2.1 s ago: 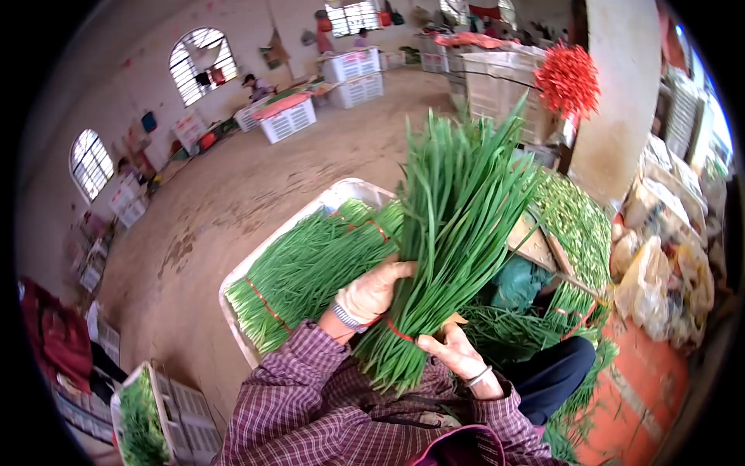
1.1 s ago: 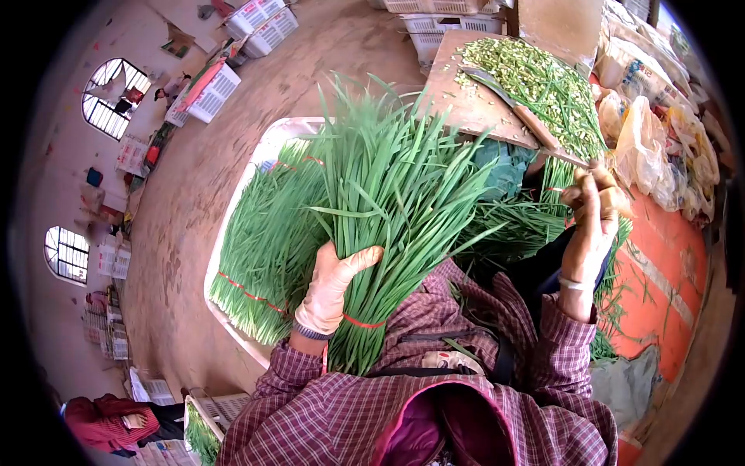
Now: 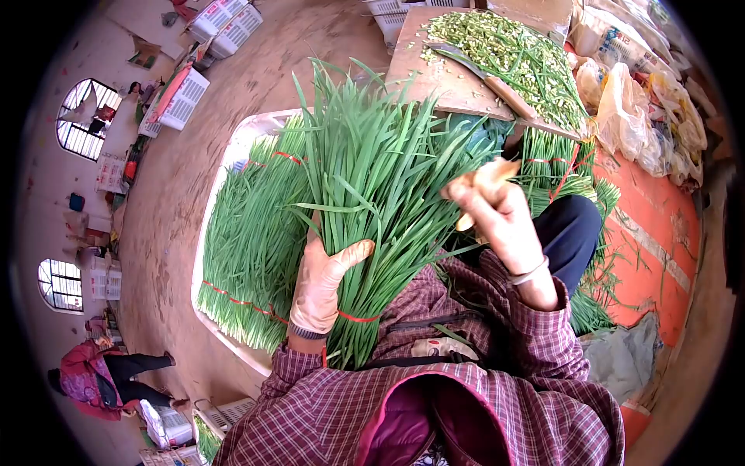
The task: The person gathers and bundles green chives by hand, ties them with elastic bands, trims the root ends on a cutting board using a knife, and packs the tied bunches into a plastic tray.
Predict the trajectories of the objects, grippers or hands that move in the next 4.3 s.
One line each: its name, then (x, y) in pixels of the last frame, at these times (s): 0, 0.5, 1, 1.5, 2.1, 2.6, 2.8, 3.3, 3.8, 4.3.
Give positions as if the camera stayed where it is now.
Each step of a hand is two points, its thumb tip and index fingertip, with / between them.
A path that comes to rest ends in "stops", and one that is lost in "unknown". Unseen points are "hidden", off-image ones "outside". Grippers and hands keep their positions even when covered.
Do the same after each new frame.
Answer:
left hand: (369, 246)/(348, 209) (368, 246)/(349, 211) (364, 246)/(352, 218) (372, 247)/(354, 213) (377, 245)/(353, 207) (378, 245)/(354, 208) (377, 246)/(354, 208) (351, 237)/(356, 215) (330, 234)/(341, 216) (335, 235)/(348, 217)
right hand: (461, 185)/(458, 201) (422, 208)/(431, 211) (525, 142)/(505, 152) (435, 169)/(444, 182) (458, 171)/(452, 187) (417, 193)/(430, 204) (421, 192)/(433, 208) (448, 227)/(453, 170) (515, 201)/(511, 189) (424, 219)/(421, 200)

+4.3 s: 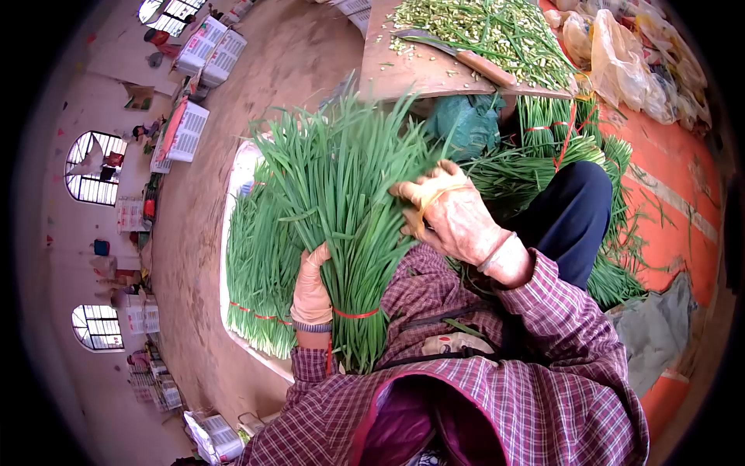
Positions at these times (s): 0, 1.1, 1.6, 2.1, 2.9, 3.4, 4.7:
left hand: (327, 247)/(341, 227) (336, 244)/(340, 226) (339, 244)/(341, 228) (344, 244)/(339, 218) (348, 242)/(339, 217) (337, 245)/(337, 225) (346, 244)/(342, 220)
right hand: (409, 218)/(402, 200) (417, 210)/(407, 196) (403, 218)/(402, 213) (379, 253)/(369, 247) (383, 259)/(378, 257) (413, 245)/(414, 229) (395, 197)/(413, 199)

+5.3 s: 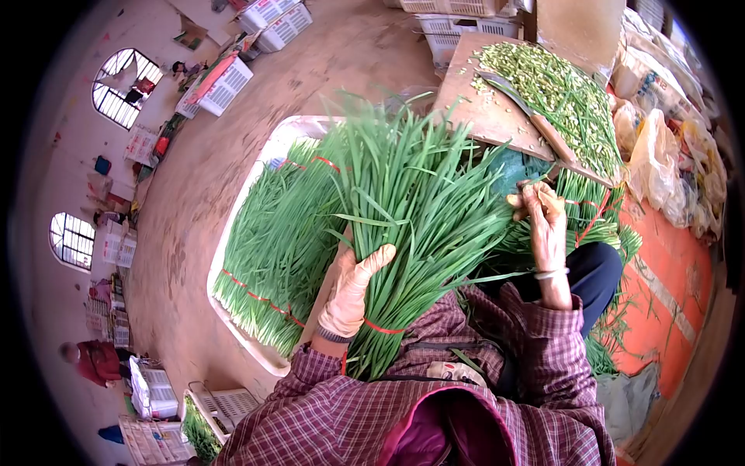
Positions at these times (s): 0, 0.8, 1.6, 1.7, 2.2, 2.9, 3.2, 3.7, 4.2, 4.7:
chive bunch tied with red band: (405, 233) (399, 239) (401, 241) (401, 241) (398, 239) (402, 231) (380, 218) (509, 161) (436, 170) (391, 194)
left hand: (385, 249)/(390, 236) (368, 242)/(373, 230) (383, 246)/(390, 237) (384, 246)/(389, 235) (384, 247)/(381, 223) (388, 247)/(392, 233) (348, 222)/(357, 208) (363, 156)/(383, 137) (396, 180)/(445, 190) (384, 219)/(396, 194)
right hand: (518, 192)/(517, 194) (468, 245)/(467, 229) (426, 217)/(434, 209) (424, 215)/(428, 205) (446, 186)/(446, 184) (448, 192)/(456, 188) (488, 225)/(505, 209) (493, 243)/(473, 212) (442, 277)/(422, 260) (448, 214)/(441, 215)

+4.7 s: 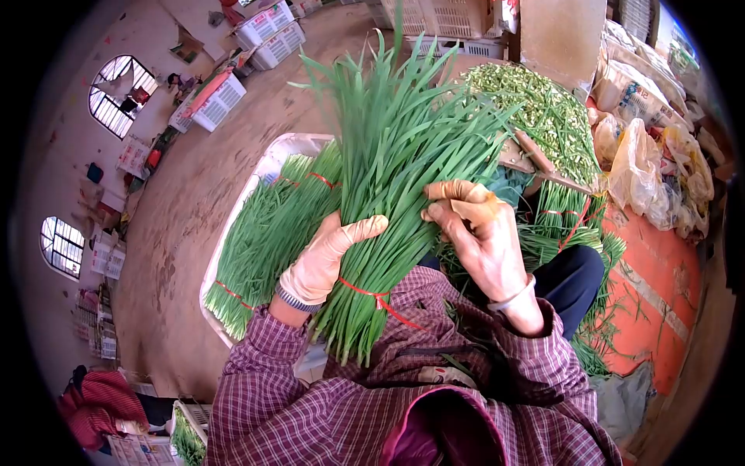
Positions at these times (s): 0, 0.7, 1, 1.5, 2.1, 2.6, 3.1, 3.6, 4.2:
chive bunch tied with red band: (390, 200) (394, 213) (397, 221) (390, 230) (413, 231) (411, 227) (420, 228) (413, 224) (413, 219)
left hand: (384, 222)/(393, 203) (388, 245)/(390, 223) (391, 261)/(386, 228) (364, 261)/(364, 238) (363, 288)/(358, 239) (381, 284)/(373, 238) (388, 269)/(390, 246) (387, 263)/(385, 243) (405, 235)/(405, 218)
right hand: (440, 216)/(434, 218) (468, 188)/(458, 192) (510, 172)/(493, 153) (453, 249)/(461, 239) (486, 123)/(477, 123) (456, 141)/(448, 129) (522, 165)/(518, 166) (545, 140)/(536, 144) (445, 228)/(439, 217)

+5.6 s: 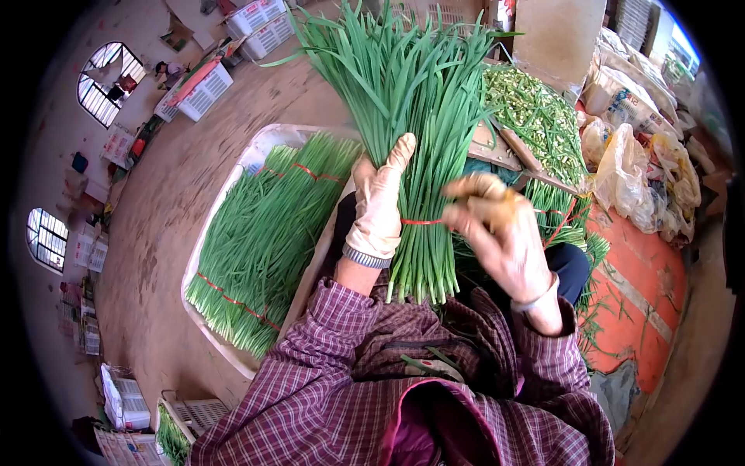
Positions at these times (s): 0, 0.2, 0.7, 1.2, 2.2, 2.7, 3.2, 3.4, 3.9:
chive bunch tied with red band: (419, 140) (429, 143) (417, 150) (415, 152) (419, 162) (391, 151) (376, 157) (357, 155) (345, 160)
left hand: (406, 138)/(407, 131) (420, 145)/(416, 135) (402, 144)/(405, 141) (399, 144)/(399, 142) (400, 151)/(392, 143) (358, 135)/(380, 124) (373, 157)/(377, 144) (350, 151)/(358, 136) (325, 155)/(339, 143)
right hand: (449, 225)/(451, 223) (438, 168)/(453, 170) (439, 252)/(434, 270) (418, 231)/(429, 229) (424, 238)/(425, 238) (453, 247)/(458, 229) (469, 229)/(477, 224) (463, 244)/(465, 247) (444, 233)/(453, 239)

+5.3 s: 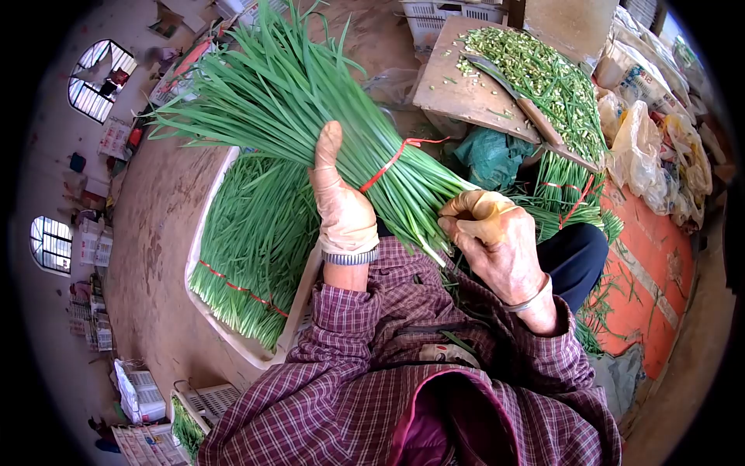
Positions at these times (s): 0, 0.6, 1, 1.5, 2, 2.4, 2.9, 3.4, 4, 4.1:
chive bunch tied with red band: (335, 130) (334, 132) (335, 132) (328, 137) (328, 141) (326, 143) (331, 134) (349, 121) (378, 114) (364, 136)
left hand: (326, 130)/(339, 113) (326, 132)/(335, 118) (324, 130)/(336, 115) (319, 126)/(326, 110) (321, 127)/(324, 115) (306, 127)/(326, 114) (316, 127)/(334, 112) (345, 132)/(361, 116) (390, 136)/(394, 118) (338, 134)/(364, 114)
right hand: (452, 233)/(446, 229) (428, 217)/(437, 218) (443, 249)/(450, 244) (452, 234)/(453, 221) (436, 223)/(431, 212) (458, 274)/(459, 270) (442, 219)/(439, 201) (491, 221)/(503, 220) (471, 136)/(483, 116) (504, 147)/(507, 133)

